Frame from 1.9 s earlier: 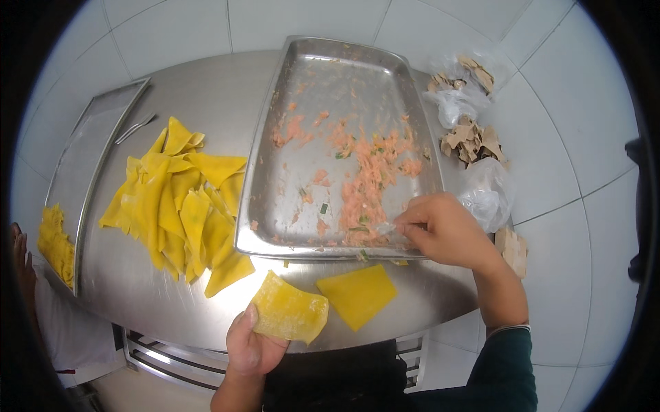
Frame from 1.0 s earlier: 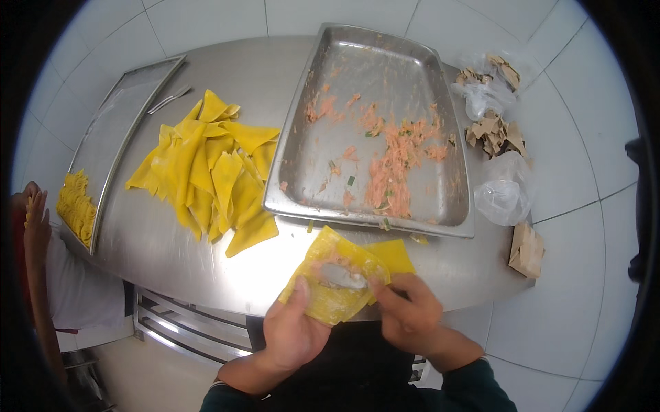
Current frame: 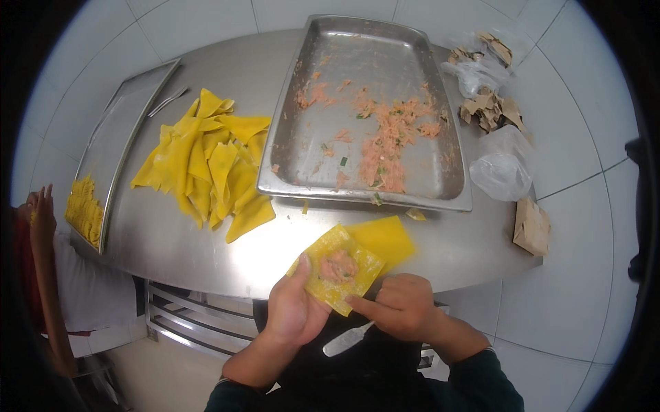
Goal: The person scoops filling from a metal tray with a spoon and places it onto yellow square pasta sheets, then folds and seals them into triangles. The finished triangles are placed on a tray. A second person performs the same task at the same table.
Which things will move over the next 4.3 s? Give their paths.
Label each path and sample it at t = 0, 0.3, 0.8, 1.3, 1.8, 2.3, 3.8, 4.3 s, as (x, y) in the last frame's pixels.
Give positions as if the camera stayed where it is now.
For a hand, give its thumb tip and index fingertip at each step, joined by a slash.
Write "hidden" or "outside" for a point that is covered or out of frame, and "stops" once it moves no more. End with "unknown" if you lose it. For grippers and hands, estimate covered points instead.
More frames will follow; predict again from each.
metal spreader spoon: (348, 339) (379, 294) (386, 279) (405, 254) (403, 296) hidden (460, 208) (397, 170)
yellow pasta sheet: (337, 269) (331, 284) (330, 292) (351, 287) (350, 296) (343, 280) (148, 181) (148, 181)
yellow pasta sheet: (385, 240) (385, 240) (385, 240) (385, 240) (385, 240) (385, 240) (309, 226) (315, 254)
left hand: (298, 253)/(329, 240) (327, 300)/(350, 268) (340, 303)/(342, 283) (339, 298)/(335, 275) (345, 300)/(346, 285) (317, 282)/(320, 265) (254, 209)/(282, 197) (275, 246)/(299, 228)
right hand: (370, 305)/(352, 298) (371, 288)/(374, 272) (370, 287)/(377, 289) (373, 294)/(367, 270) (366, 302)/(362, 289) (376, 299)/(382, 285) (466, 228)/(464, 212) (427, 174)/(422, 171)

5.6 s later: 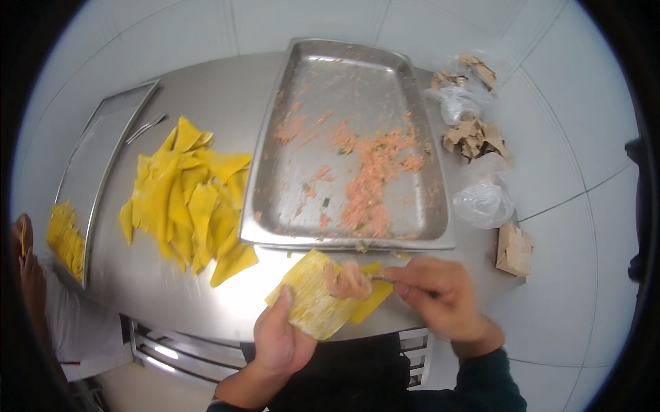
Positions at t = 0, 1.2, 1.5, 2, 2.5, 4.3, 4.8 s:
metal spreader spoon: (373, 276) (317, 314) (312, 308) (343, 362) (380, 311) (411, 315) (436, 271)
yellow pasta sheet: (315, 295) (309, 306) (307, 309) (337, 323) (347, 330) (295, 305) hidden
right hand: (398, 289)/(384, 272) (359, 330)/(337, 320) (359, 328)/(340, 317) (352, 342)/(346, 334) (357, 333)/(367, 326) (398, 316)/(393, 299) (427, 283)/(434, 267)

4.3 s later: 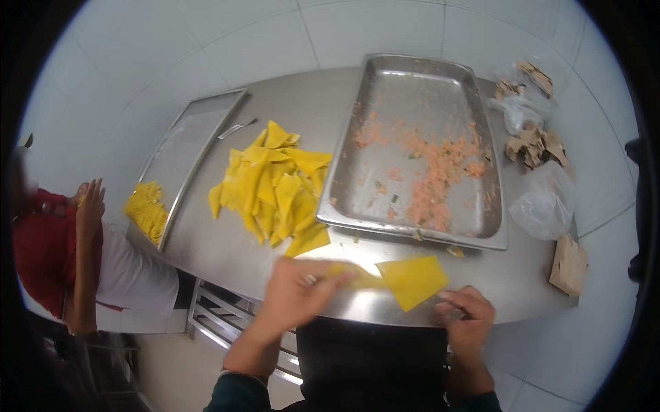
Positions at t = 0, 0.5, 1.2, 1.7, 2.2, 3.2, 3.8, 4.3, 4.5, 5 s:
metal spreader spoon: (456, 312) (487, 274) (453, 286) (431, 281) (472, 236) (436, 222) (387, 272) (385, 287) (385, 296) (372, 296)
yellow pasta sheet: (414, 281) (416, 278) (422, 280) (366, 268) (363, 268) (366, 277) (369, 275) (371, 287) (361, 284) (365, 284)
left hand: (345, 275)/(349, 266) (404, 314)/(411, 291) (410, 288)/(406, 291) (330, 249)/(356, 242) (332, 260)/(354, 244) (338, 264)/(364, 256) (331, 265)/(369, 254) (337, 271)/(370, 260) (326, 266)/(359, 254) (326, 265)/(358, 254)
right hand: (444, 312)/(440, 292) (477, 285)/(485, 270) (451, 298)/(458, 286) (444, 293)/(450, 291) (491, 260)/(491, 244) (457, 223)/(452, 222) (415, 291)/(405, 271) (416, 316)/(403, 295) (414, 318)/(404, 298) (405, 319)/(392, 302)

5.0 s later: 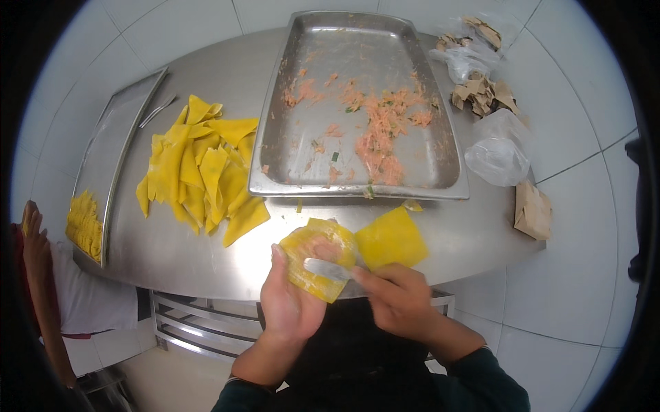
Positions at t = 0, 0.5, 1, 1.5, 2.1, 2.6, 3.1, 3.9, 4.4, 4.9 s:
metal spreader spoon: (330, 270) (339, 343) (374, 257) (352, 304) (445, 271) (462, 240) (474, 210) (414, 255) (435, 216) (397, 142)
yellow pasta sheet: (319, 259) (331, 271) (328, 278) (320, 292) (345, 278) (192, 187) (134, 202) stops
yellow pasta sheet: (391, 240) (391, 240) (391, 240) (391, 240) (391, 240) (391, 240) (393, 240) (384, 249) (336, 268) (317, 248)
left hand: (270, 245)/(304, 226) (286, 253)/(323, 240) (346, 296)/(339, 262) (340, 302)/(342, 284) (350, 285)/(351, 273) (172, 204)/(147, 180) (383, 284)/(385, 254) (354, 246)/(362, 239) (319, 276)/(328, 246) (289, 249)/(306, 227)
right hand: (371, 288)/(354, 273) (351, 308)/(340, 299) (357, 279)/(366, 268) (364, 309)/(361, 281) (363, 289)/(361, 274) (421, 253)/(426, 233) (466, 230)/(462, 219) (406, 266)/(408, 243) (449, 236)/(438, 235) (430, 155)/(420, 144)

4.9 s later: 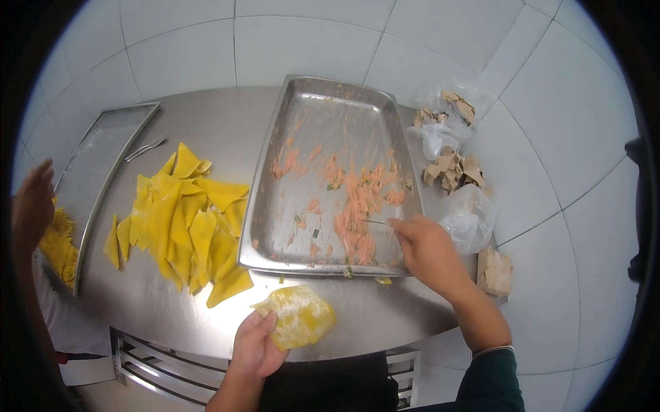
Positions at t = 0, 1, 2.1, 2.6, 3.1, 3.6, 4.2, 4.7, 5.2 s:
metal spreader spoon: (373, 221) (370, 244) (381, 255) (378, 246) (339, 309) (322, 315) (313, 303) (314, 299) (310, 298)
yellow pasta sheet: (297, 315) (297, 316) (297, 317) (296, 316) (308, 317) (307, 323) (288, 307) (302, 300) (292, 294)
left hand: (271, 314)/(286, 294) (268, 308)/(291, 292) (267, 308)/(290, 293) (267, 307)/(291, 292) (274, 306)/(306, 293) (270, 320)/(297, 301) (256, 298)/(281, 283) (268, 290)/(300, 276) (257, 288)/(285, 274)
right hand: (402, 234)/(394, 224) (396, 246)/(387, 242) (399, 259)/(395, 255) (392, 251)/(388, 249) (350, 321)/(343, 311) (341, 329)/(336, 320) (353, 323)/(338, 313) (355, 323)/(334, 307) (354, 321)/(336, 304)

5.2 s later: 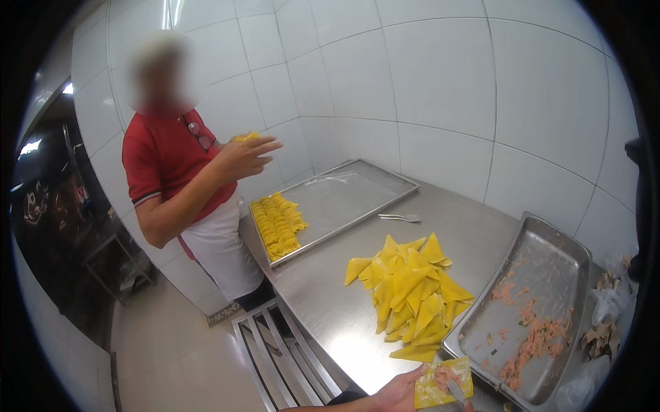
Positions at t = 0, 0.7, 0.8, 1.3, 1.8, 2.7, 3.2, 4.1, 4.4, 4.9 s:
metal spreader spoon: (456, 391) (478, 397) (482, 398) (481, 403) (466, 406) (441, 402) (435, 402) outside outside outside
yellow pasta sheet: (443, 383) (444, 393) (444, 393) (443, 394) (432, 390) (424, 385) (427, 388) (430, 403) (438, 407) outside
left hand: (425, 365)/(450, 368) (435, 371)/(455, 381) (436, 370)/(457, 381) (434, 372)/(455, 380) (418, 366)/(442, 371) (404, 366)/(430, 365) (404, 367)/(431, 366) (413, 381)/(438, 388) outside/(443, 405) outside
right hand: outside/(468, 404) outside/(479, 411) outside/(479, 411) outside outside/(476, 410) outside/(451, 410) outside outside outside outside

